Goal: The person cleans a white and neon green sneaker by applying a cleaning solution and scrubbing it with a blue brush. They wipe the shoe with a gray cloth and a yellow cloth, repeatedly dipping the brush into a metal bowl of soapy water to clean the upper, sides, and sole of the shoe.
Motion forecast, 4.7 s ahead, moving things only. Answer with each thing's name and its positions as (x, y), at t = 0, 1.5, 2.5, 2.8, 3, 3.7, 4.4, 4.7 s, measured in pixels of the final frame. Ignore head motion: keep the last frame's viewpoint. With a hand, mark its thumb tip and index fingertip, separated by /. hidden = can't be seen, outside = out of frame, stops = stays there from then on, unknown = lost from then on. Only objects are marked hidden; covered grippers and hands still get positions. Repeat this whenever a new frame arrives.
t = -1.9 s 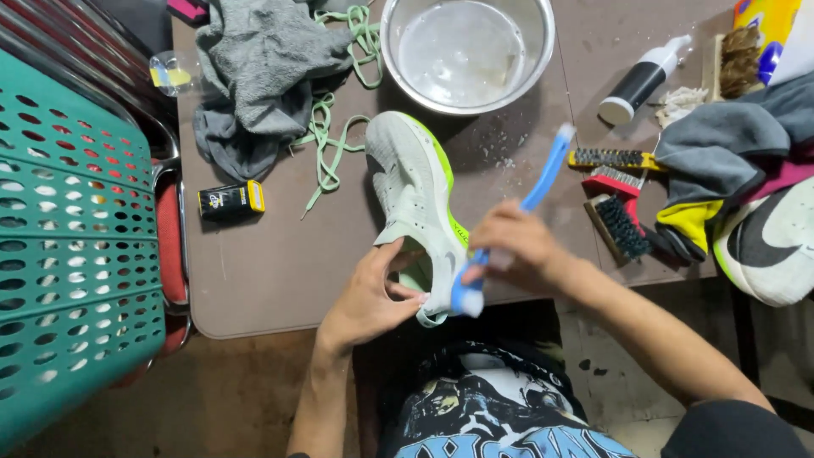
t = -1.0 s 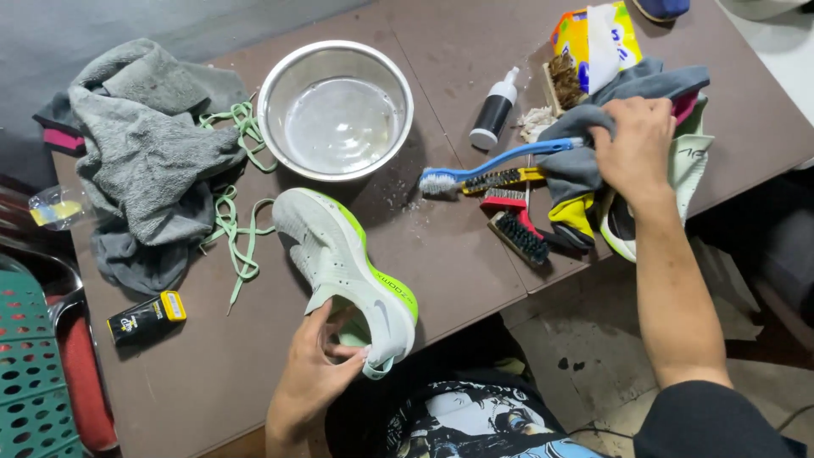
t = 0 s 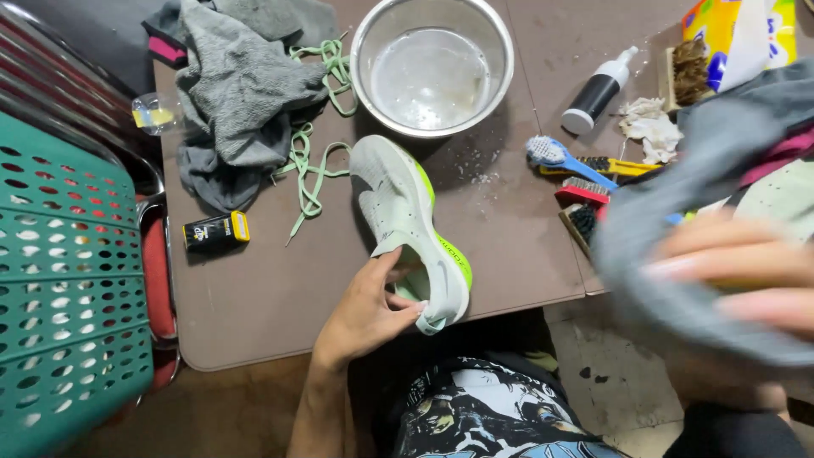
white and neon green sneaker: (410, 232) (404, 291) (417, 302) (416, 296) (422, 294) (383, 299) (386, 268) (433, 283)
gray and yellow cloth: (693, 242) (474, 215) (495, 208) (545, 212) (550, 203) stops
left hand: (423, 310)/(401, 243) (463, 367)/(383, 271) (436, 377)/(333, 272) (435, 378)/(325, 264) (441, 378)/(355, 254) (397, 386)/(333, 288) (480, 297)/(407, 236) (415, 256)/(399, 202)
right hand: (597, 354)/(580, 346) (493, 164)/(482, 171) (536, 118)/(512, 169) (542, 172)/(551, 144) (500, 331)/(473, 224) (428, 352)/(401, 263) (435, 327)/(480, 223) (476, 287)/(470, 214)

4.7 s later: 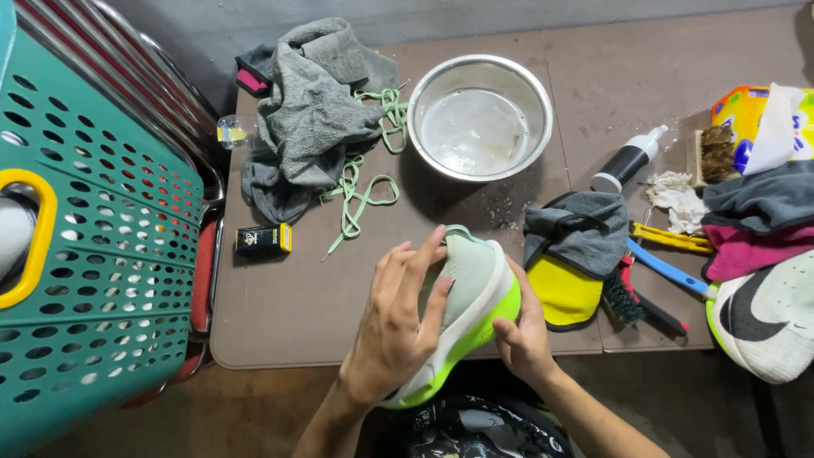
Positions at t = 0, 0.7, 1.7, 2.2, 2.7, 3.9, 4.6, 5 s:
white and neon green sneaker: (458, 312) (466, 350) (473, 335) (474, 329) (468, 325) (431, 263) (424, 267) (447, 280)
blue long-handled brush: (646, 256) (646, 256) (646, 256) (646, 256) (646, 256) (710, 206) (539, 122) (581, 159)
black and white foam pump bottle: (627, 160) (627, 160) (657, 166) (513, 291) (629, 136) (628, 148) stops
left hand: (448, 282)/(441, 232) (435, 300)/(447, 296) (465, 352)/(451, 323) (473, 345)/(460, 313) (461, 346)/(442, 312) (432, 308)/(406, 289) (425, 307)/(400, 276) (448, 316)/(424, 294)
right hand: (497, 322)/(497, 255) (514, 282)/(474, 245) (642, 154)/(661, 122) (507, 294)/(495, 252) (604, 137)/(663, 82) (693, 224)/(701, 195) (553, 138)/(547, 132) (598, 149)/(583, 163)

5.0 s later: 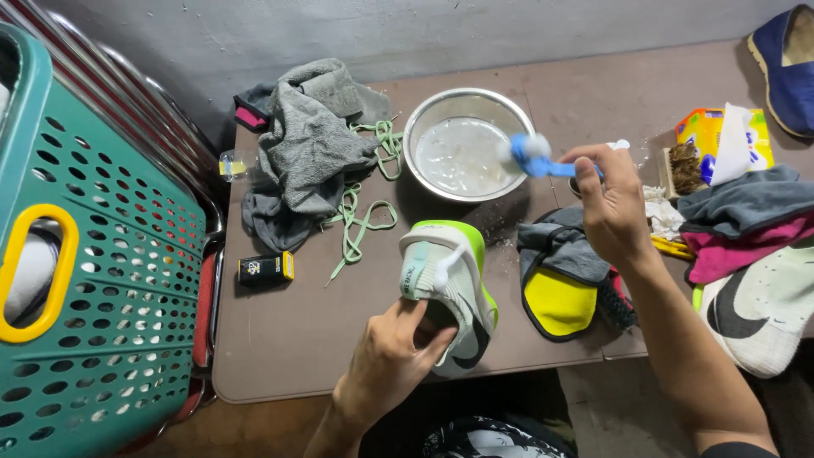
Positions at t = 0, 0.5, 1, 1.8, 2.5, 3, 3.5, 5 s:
white and neon green sneaker: (452, 293) (476, 297) (525, 386) (520, 388) (495, 382) (494, 387) (495, 384) (487, 385)
blue long-handled brush: (572, 169) (578, 201) (570, 222) (554, 221) (542, 275) (531, 286) (539, 246) (532, 284)
left hand: (455, 328)/(430, 307) (478, 344)/(469, 312) (504, 412)/(483, 371) (504, 407)/(496, 375) (494, 402)/(483, 366) (492, 397)/(488, 344) (485, 396)/(478, 346) (479, 404)/(469, 351)
right hand: (580, 165)/(567, 178) (563, 192)/(582, 213) (546, 222)/(566, 233) (519, 243)/(540, 249) (524, 275)/(545, 278) (510, 277)/(532, 282) (508, 261)/(528, 269) (510, 287)/(530, 284)

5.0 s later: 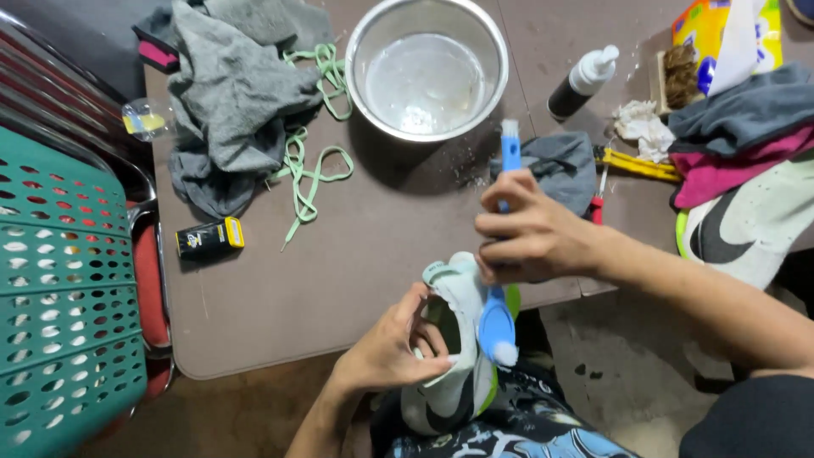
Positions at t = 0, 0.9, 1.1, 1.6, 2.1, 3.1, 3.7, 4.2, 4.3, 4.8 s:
white and neon green sneaker: (460, 346) (466, 354) (460, 349) (453, 343) (437, 310) (414, 228) (420, 262) (411, 287) (414, 283) (412, 295)
blue long-handled brush: (502, 242) (526, 193) (495, 254) (606, 155) (541, 104) (481, 87) stops
gray and yellow cloth: (553, 184) (553, 184) (553, 184) (553, 184) (553, 184) (598, 217) (383, 250) (375, 229) (385, 225) (428, 259)
left hand: (453, 366)/(440, 312) (452, 368)/(443, 313) (457, 371)/(441, 318) (438, 364)/(420, 310) (429, 344)/(398, 285) (418, 260)/(383, 210) (426, 277)/(421, 268) (320, 278)/(317, 273) (281, 275)/(292, 249) (423, 286)/(376, 186)
right hand: (479, 243)/(502, 237) (500, 192)/(524, 201) (473, 240)/(500, 246) (580, 129)/(599, 154) (528, 112)/(537, 93) (564, 204)/(575, 133) (399, 259)/(376, 207) (413, 232)/(401, 204) (429, 217)/(410, 199) (413, 239)/(407, 208)

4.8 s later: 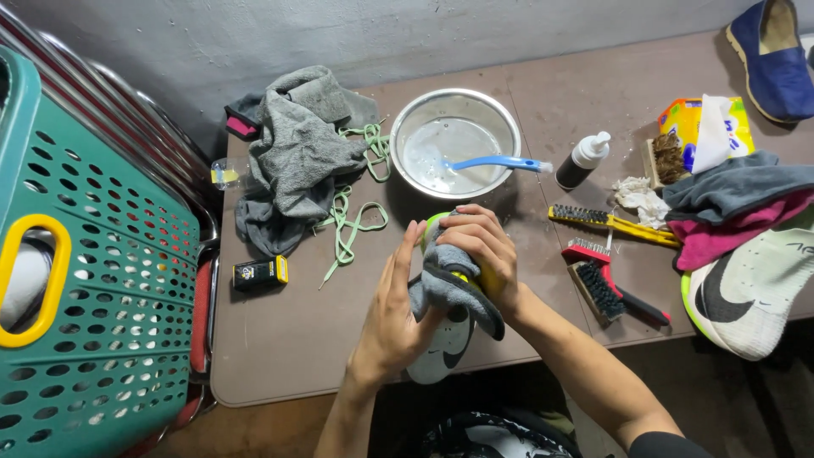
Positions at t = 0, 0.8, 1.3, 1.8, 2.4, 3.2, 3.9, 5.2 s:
white and neon green sneaker: (441, 312) (437, 315) (438, 299) (399, 284) (410, 308) (459, 316) (448, 310) (477, 333)
gray and yellow cloth: (454, 286) (488, 267) (490, 272) (485, 267) (540, 292) (534, 291) (516, 290) (514, 259)
left hand: (451, 302)/(415, 225) (406, 268)/(419, 237) (428, 279)/(403, 224) (350, 247)/(352, 230) (354, 271)/(395, 251) (433, 300)/(418, 244) (445, 276)/(410, 230) (465, 291)/(435, 243)
right hand: (444, 263)/(440, 242) (458, 273)/(455, 227) (454, 274)/(445, 236) (476, 278)/(467, 242) (509, 269)/(502, 239) (481, 284)/(478, 259) (478, 281)/(480, 262) (485, 279)/(496, 271)

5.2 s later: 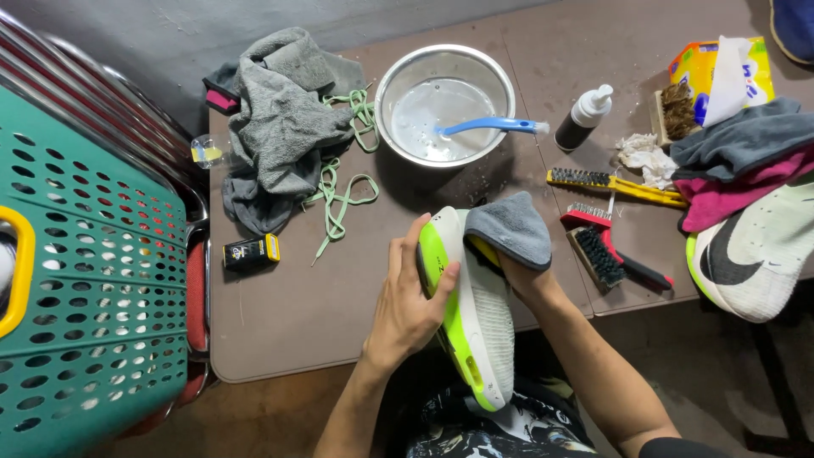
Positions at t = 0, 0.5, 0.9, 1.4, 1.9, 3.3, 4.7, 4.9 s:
white and neon green sneaker: (471, 309) (444, 323) (445, 330) (443, 333) (444, 329) (456, 336) stops
blue long-handled brush: (492, 122) (492, 122) (489, 126) (491, 110) (506, 104) (491, 194) (478, 205) (485, 177)
gray and yellow cloth: (509, 232) (542, 224) (531, 226) stops
left hand: (457, 267)/(427, 217) (402, 250)/(406, 227) (408, 259)/(415, 236) (417, 264)/(413, 225) (415, 261)/(416, 230) (425, 266)/(427, 240) stops
right hand: (481, 252)/(493, 243) (562, 222)/(558, 196) (477, 135)/(473, 120) (497, 112)/(494, 114) (518, 110)/(514, 109) (487, 162)/(514, 173) (471, 170)/(499, 178) (476, 160)/(499, 172)

